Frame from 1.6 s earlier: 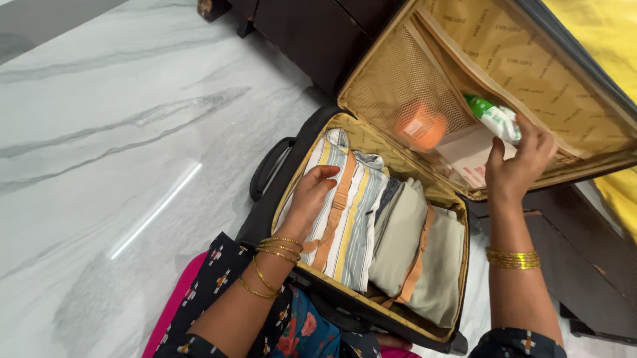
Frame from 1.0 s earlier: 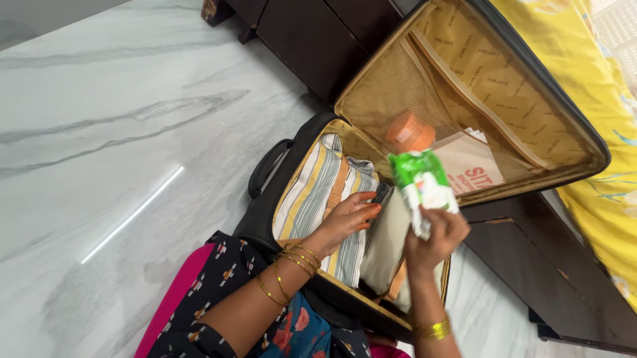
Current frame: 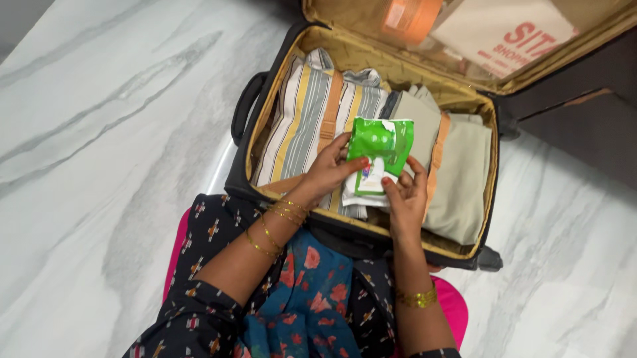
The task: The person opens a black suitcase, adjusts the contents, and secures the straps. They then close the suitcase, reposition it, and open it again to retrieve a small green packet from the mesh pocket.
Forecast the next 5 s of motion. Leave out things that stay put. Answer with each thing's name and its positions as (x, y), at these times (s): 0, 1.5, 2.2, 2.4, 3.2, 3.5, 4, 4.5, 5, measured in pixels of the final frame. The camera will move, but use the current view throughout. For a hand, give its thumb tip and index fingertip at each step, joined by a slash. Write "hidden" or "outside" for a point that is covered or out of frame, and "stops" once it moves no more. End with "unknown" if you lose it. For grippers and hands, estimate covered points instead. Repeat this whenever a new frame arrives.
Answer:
left hand: (367, 161)/(365, 135) (367, 166)/(368, 137) (370, 172)/(368, 152) (370, 172)/(369, 152) (373, 180)/(370, 153) (370, 178)/(367, 152) (369, 170)/(366, 150) (360, 156)/(361, 148) (359, 154)/(358, 144)
right hand: (386, 178)/(407, 155) (408, 178)/(428, 163) (371, 181)/(393, 167) (373, 180)/(393, 167) (395, 182)/(403, 170) (392, 183)/(405, 173) (378, 185)/(402, 171) (405, 183)/(428, 172) (400, 177)/(404, 161)

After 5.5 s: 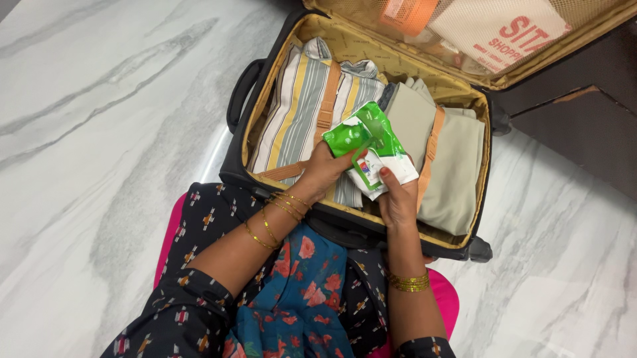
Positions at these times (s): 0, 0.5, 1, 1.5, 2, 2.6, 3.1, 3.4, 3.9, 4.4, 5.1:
green and white wipes packet: (370, 149) (374, 146) (371, 141) (369, 143) (380, 136) (363, 146) (363, 143) (367, 143) (375, 153) (373, 138) (372, 143)
left hand: (362, 153)/(362, 143) (356, 143)/(357, 133) (357, 145)/(356, 131) (358, 144)/(359, 137) (355, 139)/(351, 124) (355, 140)/(345, 113) (346, 140)/(359, 121) (341, 135)/(361, 135) (337, 119)/(362, 130) (346, 120)/(351, 120) (349, 123)/(353, 127)
right hand: (384, 167)/(390, 150) (396, 162)/(393, 146) (401, 163)/(394, 146) (394, 161)/(390, 147) (388, 162)/(406, 147) (361, 176)/(380, 149) (386, 165)/(389, 137) (370, 171)/(387, 140) (410, 158)/(405, 140) (417, 157)/(405, 146) (396, 168)/(397, 140)

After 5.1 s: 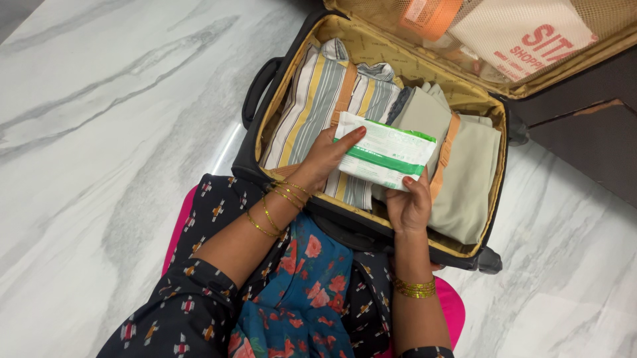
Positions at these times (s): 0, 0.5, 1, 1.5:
green and white wipes packet: (384, 152) (379, 154) (369, 155) (361, 155)
left hand: (362, 131)/(366, 135) (380, 164)/(367, 109) (383, 171)/(385, 154) (381, 163)/(380, 157)
right hand: (407, 178)/(409, 150) (401, 171)/(405, 154) (396, 167)/(398, 157) (391, 171)/(398, 162)

